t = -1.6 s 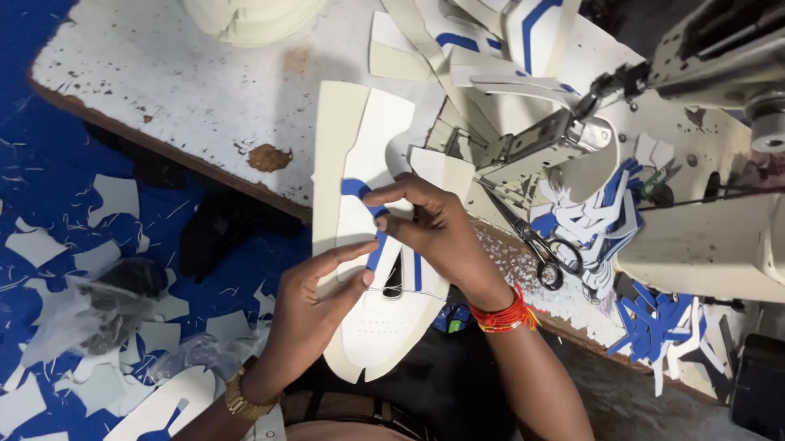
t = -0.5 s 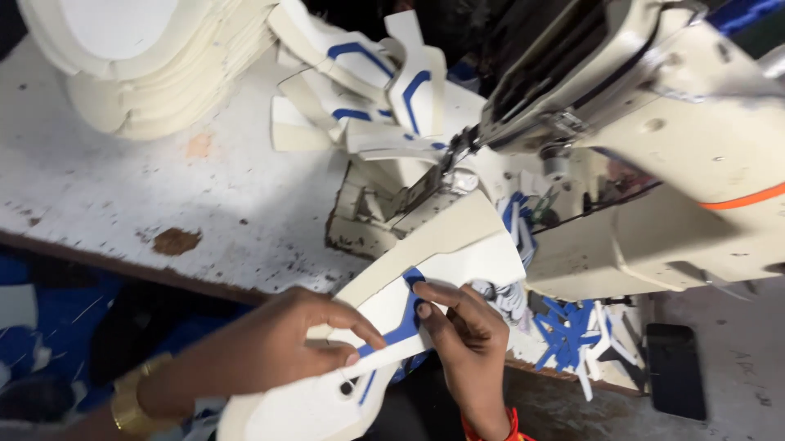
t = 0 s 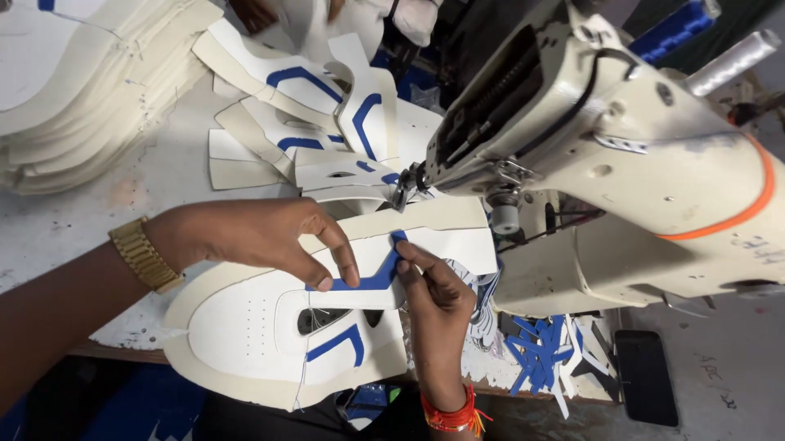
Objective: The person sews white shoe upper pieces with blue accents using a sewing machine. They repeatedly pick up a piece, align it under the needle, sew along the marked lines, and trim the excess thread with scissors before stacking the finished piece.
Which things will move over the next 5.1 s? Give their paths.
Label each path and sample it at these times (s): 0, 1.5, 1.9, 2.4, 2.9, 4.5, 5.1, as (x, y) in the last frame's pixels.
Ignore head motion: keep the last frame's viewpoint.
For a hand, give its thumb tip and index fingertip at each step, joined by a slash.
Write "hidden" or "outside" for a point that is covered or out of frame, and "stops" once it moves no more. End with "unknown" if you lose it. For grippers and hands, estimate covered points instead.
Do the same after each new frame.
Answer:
white shoe upper with cream border: (325, 300) (306, 279) (339, 280) (351, 271) (393, 272) (415, 261) (408, 256)
angled blue accent strip: (378, 279) (366, 243) (387, 229) (387, 215) (390, 209) stops
left hand: (326, 298)/(352, 287) (320, 254)/(342, 245) (351, 254)/(369, 240) (359, 247)/(372, 233) (381, 257)/(387, 232) (396, 267)/(400, 241) (390, 264)/(395, 232)
right hand: (406, 267)/(404, 246) (373, 264)/(388, 222) (393, 266)/(398, 224) (402, 262)/(394, 218) (434, 261)/(407, 219) (485, 301)/(491, 258) (440, 307)/(460, 271)

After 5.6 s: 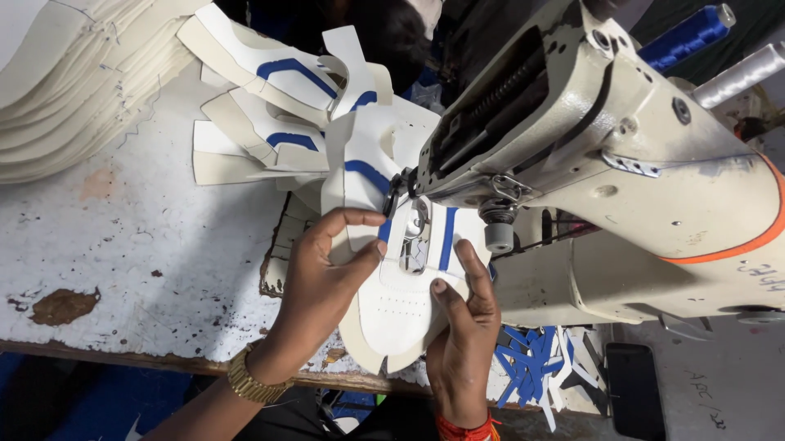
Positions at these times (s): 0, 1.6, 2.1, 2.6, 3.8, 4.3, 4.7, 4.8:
white shoe upper with cream border: (405, 239) (404, 215) (389, 206) (399, 204) stops
angled blue accent strip: (389, 196) (386, 164) stops
white shoe upper with blue stripes: (270, 165) (270, 165) (259, 163) (262, 165) (275, 169) (262, 53) (272, 40) (300, 68)
left hand: (384, 248)/(386, 227) (355, 207)/(325, 165) (280, 141)/(325, 143) (313, 191)/(248, 135) (318, 195)/(267, 154) (305, 101)/(300, 70) (279, 38)/outside (316, 70)/(307, 19)
right hand: (438, 285)/(464, 242) (419, 333)/(419, 309) unknown

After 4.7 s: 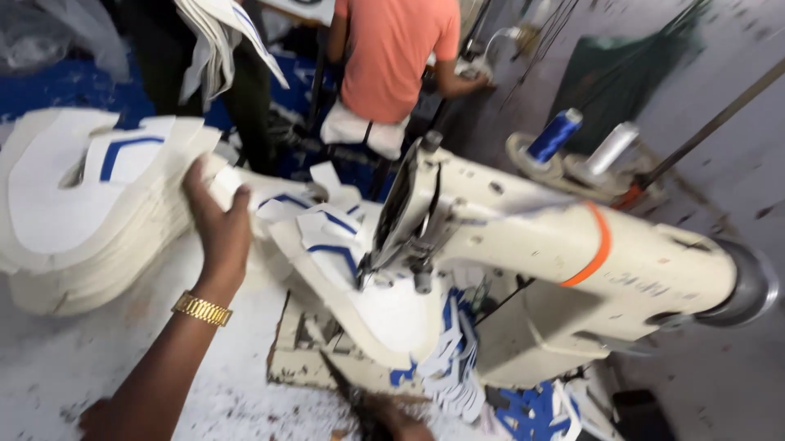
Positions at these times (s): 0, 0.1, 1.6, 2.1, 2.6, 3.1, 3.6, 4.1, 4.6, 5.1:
white shoe upper with cream border: (362, 288) (362, 288) (354, 336) (360, 331) (355, 332) (351, 320) (349, 319) (350, 311) (344, 312) (344, 300)
angled blue accent strip: (347, 254) (347, 254) (346, 367) (358, 368) (352, 359) (353, 332) (353, 321) (349, 316) (348, 316) (352, 306)
white shoe upper with blue stripes: (251, 196) (270, 211) (255, 224) stops
left hand: (255, 194)/(224, 166) (280, 210)/(272, 182) (352, 339)/(349, 309) (355, 337)/(341, 306) (339, 354)/(331, 316) (338, 321)/(332, 289) (339, 302)/(349, 274) (338, 330)/(321, 279) (330, 323)/(319, 295) (340, 294)/(340, 273)

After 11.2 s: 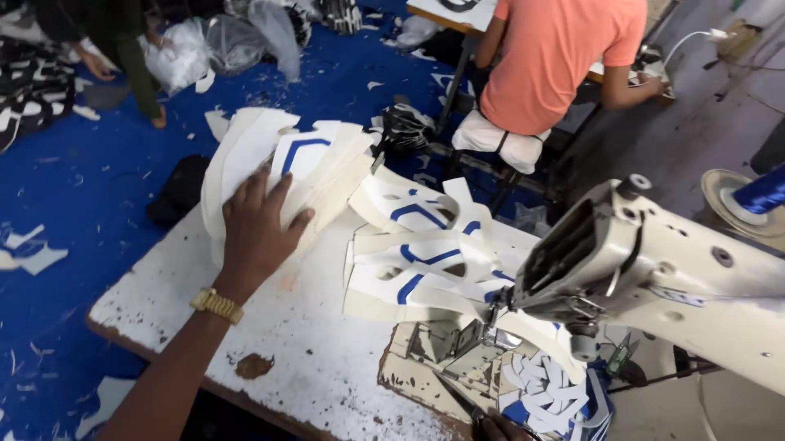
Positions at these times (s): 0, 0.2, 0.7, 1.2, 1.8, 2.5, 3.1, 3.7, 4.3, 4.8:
black metal scissors: (470, 409) (474, 411) (491, 406) stops
white shoe upper with cream border: (280, 165) (278, 174) (282, 195) (318, 399) (346, 409) (333, 396) (343, 405) (337, 404) (335, 402) (331, 398)
angled blue accent strip: hidden hidden hidden hidden hidden hidden hidden (475, 433) (316, 390) (318, 390)
left hand: (307, 217)/(282, 174) (298, 214)/(276, 182) (236, 245)/(230, 251) unknown
right hand: (486, 426)/(489, 417) (487, 429)/(492, 418) outside/(446, 434) outside/(345, 426) outside/(384, 428) (607, 396)/(602, 367) (571, 377)/(570, 369) (493, 440)/(494, 424) (329, 396)/(317, 383) (328, 395)/(316, 384)

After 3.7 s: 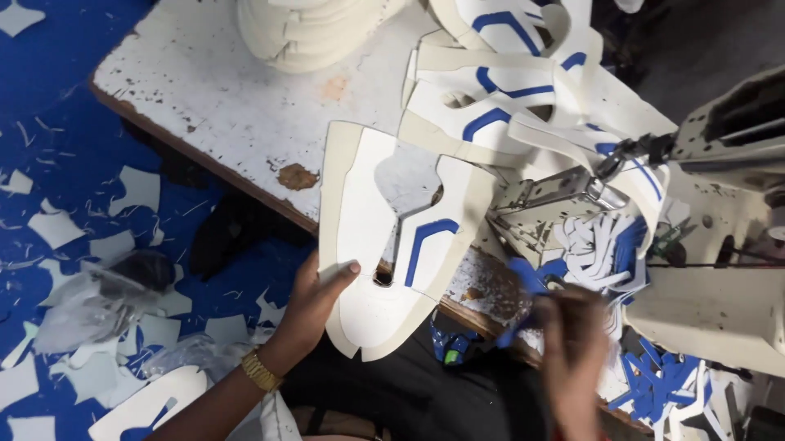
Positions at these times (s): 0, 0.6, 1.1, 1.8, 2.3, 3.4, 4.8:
white shoe upper with cream border: (390, 239) (388, 236) (386, 232) (404, 242) (407, 250) (422, 249) (513, 320)
angled blue accent strip: (525, 294) (369, 221) (368, 221) (392, 225) (403, 228) (428, 226) (530, 311)
left hand: (357, 267)/(357, 248) (353, 262)/(354, 241) (362, 269)/(358, 246) (379, 281)/(373, 248) (382, 286)/(375, 252) (405, 283)/(414, 272) (470, 337)/(493, 327)
right hand: (544, 304)/(549, 292) (382, 229)/(371, 214) (379, 229)/(368, 215) (396, 220)/(417, 180) (404, 229)/(418, 188) (431, 229)/(426, 214) (531, 309)/(545, 273)

